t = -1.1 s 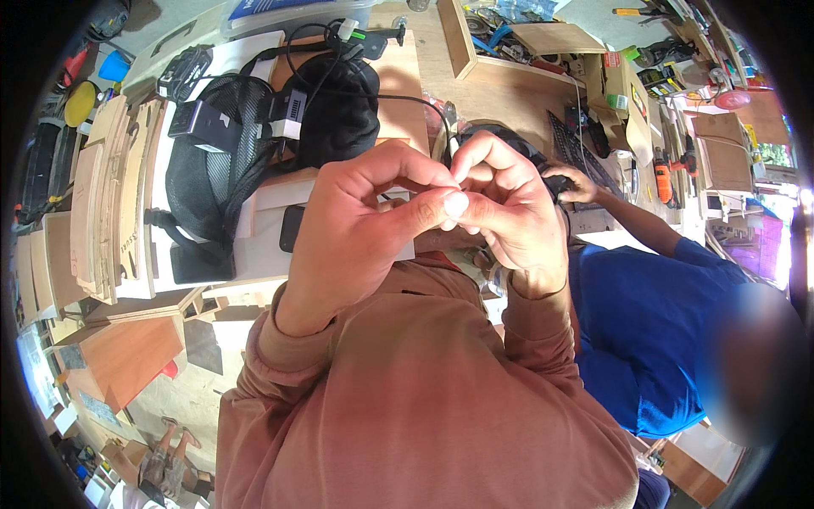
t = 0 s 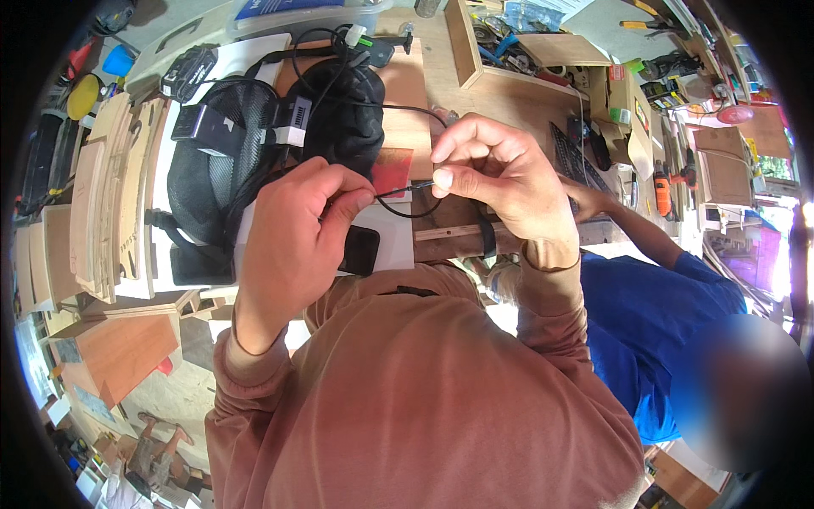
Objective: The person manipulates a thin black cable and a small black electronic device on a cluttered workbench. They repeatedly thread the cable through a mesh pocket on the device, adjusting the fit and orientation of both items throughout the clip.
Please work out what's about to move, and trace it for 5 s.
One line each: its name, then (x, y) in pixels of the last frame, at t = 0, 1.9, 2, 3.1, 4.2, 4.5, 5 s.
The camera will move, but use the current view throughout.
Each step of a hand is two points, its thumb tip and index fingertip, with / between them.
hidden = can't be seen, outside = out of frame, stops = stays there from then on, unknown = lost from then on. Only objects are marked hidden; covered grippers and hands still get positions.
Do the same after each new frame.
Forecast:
black zip tie: (397, 191) (259, 253) (258, 247) (302, 147) (424, 134) (438, 142) (412, 221)
black zip tie: hidden hidden hidden (401, 143) (494, 160) (496, 167) (489, 167)
left hand: (357, 194)/(357, 190) (247, 212)/(245, 196) (245, 208)/(244, 193) (299, 141)/(308, 132) (443, 135)/(453, 122) (443, 145)/(453, 128) (436, 149)/(448, 147)
right hand: (439, 177)/(434, 158) (365, 108)/(355, 96) (357, 110)/(347, 99) (395, 135)/(382, 126) (501, 161)/(502, 144) (502, 165)/(506, 146) (500, 181)/(502, 161)

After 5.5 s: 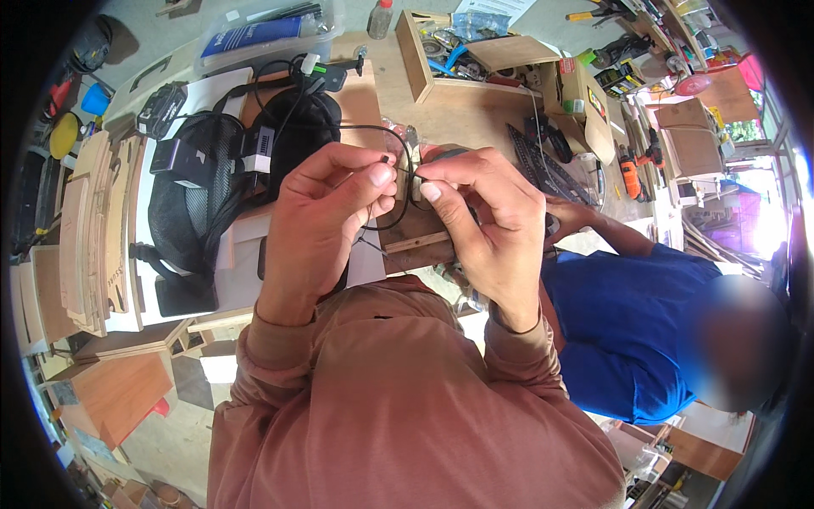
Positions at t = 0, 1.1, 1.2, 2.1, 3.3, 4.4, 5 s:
black zip tie: (361, 229) (363, 203) (364, 202) (365, 203) (383, 142) (379, 157) (253, 215)
black zip tie: (421, 179) (413, 150) (412, 146) (413, 143) (440, 157) (422, 154) (259, 121)
left hand: (372, 168)/(380, 163) (379, 150)/(380, 142) (382, 149)/(383, 139) (394, 143)/(392, 142) (396, 149)/(394, 145) (393, 160)/(390, 163) (253, 214)/(262, 206)
right hand: (433, 185)/(430, 172) (426, 161)/(420, 141) (425, 158)/(420, 139) (422, 150)/(417, 134) (419, 148)/(410, 140) (420, 157)/(413, 153) (273, 122)/(269, 83)

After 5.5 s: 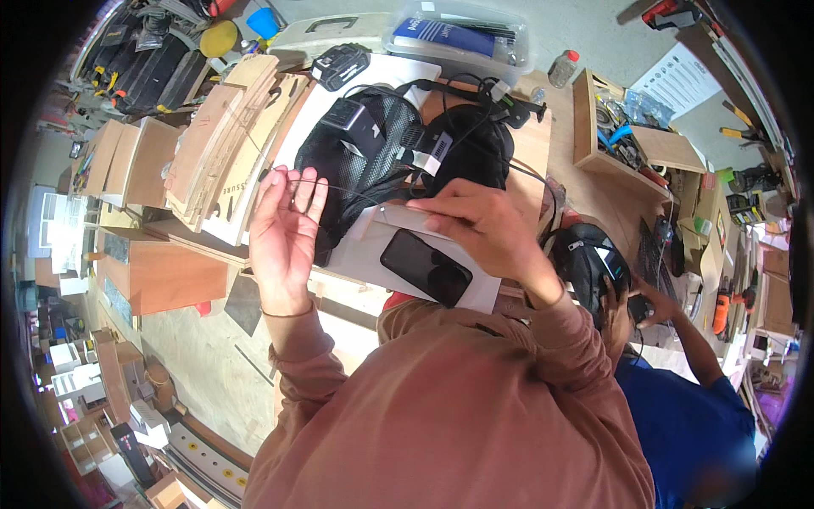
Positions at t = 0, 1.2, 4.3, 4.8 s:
black zip tie: (299, 182) (315, 193) hidden hidden
black zip tie: (397, 204) (442, 194) hidden hidden
left hand: (276, 180)/(282, 171) (294, 202)/(307, 190) unknown
right hand: (431, 220)/(417, 204) (484, 177)/(464, 175) unknown

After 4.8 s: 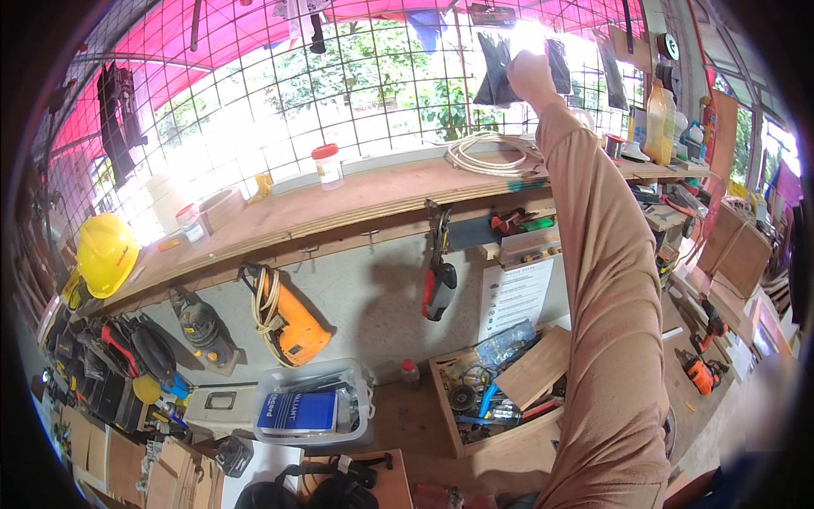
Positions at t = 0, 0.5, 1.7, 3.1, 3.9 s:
right hand: (510, 61)/(515, 64) (555, 47)/(558, 52) (551, 29)/(551, 33) outside outside

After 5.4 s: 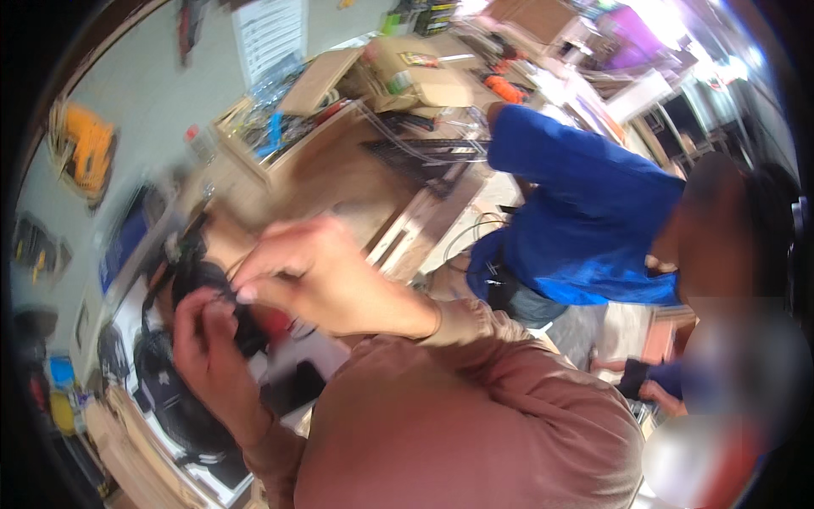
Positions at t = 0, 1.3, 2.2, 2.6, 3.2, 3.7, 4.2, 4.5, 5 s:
black zip tie: hidden (245, 409) (210, 274) (156, 352) (171, 364) (151, 361) (133, 357) (134, 357) (134, 350)
black zip tie: hidden (197, 455) (187, 446) (182, 443) hidden hidden hidden hidden hidden
black zip tie: hidden (146, 489) (174, 488) (173, 462) (172, 434) (146, 413) (135, 422) (139, 427) (142, 423)
small black electronic device: (158, 385) (158, 385) (158, 385) (158, 385) (158, 385) (152, 390) (149, 398) stops
left hand: (212, 297)/(215, 289) (172, 484)/(166, 474) (183, 472)/(178, 466) (184, 444)/(182, 442) (181, 417)/(175, 431) (165, 381)/(160, 409) (148, 389)/(146, 407) (141, 398)/(147, 413) (152, 394)/(153, 413)
right hand: (254, 292)/(248, 281) (271, 390)/(262, 394) (218, 245)/(206, 240) (136, 337)/(135, 347) (182, 372)/(166, 360) (198, 361)/(193, 357) (195, 372)/(196, 372) (189, 374)/(188, 369) (180, 365)/(177, 358)

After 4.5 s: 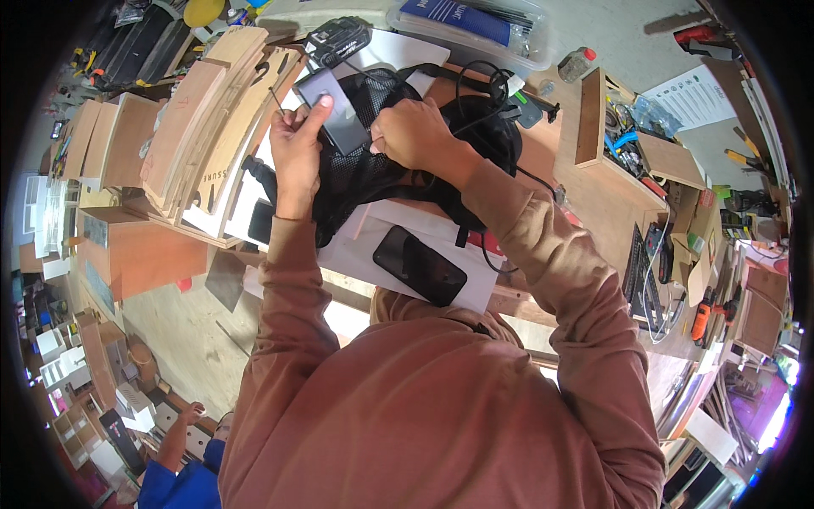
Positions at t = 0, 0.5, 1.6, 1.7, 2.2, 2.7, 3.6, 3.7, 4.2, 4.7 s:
black zip tie: (360, 71) (366, 68) (407, 65) (410, 64) (389, 58) (333, 61) (328, 64) (317, 66) (265, 100) (289, 109)
black zip tie: (280, 106) (290, 108) (285, 125) (288, 121) (284, 129) (297, 115) (322, 107) (321, 108) (307, 115) (279, 120)
small black electronic device: (333, 109) (339, 112) (341, 130) stops
left hand: (326, 97)/(304, 110) (340, 111)/(311, 118) (284, 126)/(293, 146) (280, 124)/(292, 143) (282, 133)/(287, 125) (307, 119)/(310, 111) (323, 113)/(326, 104) (322, 112)/(325, 103) (310, 119)/(311, 107) (275, 123)/(283, 113)
right hand: (378, 147)/(382, 143) (381, 132)/(385, 125) (404, 67)/(396, 58) (401, 70)/(395, 61) (385, 63)/(382, 57) (330, 70)/(336, 60) (331, 80)/(315, 69) (324, 79)/(309, 68) (286, 89)/(282, 92) (295, 95)/(298, 93)

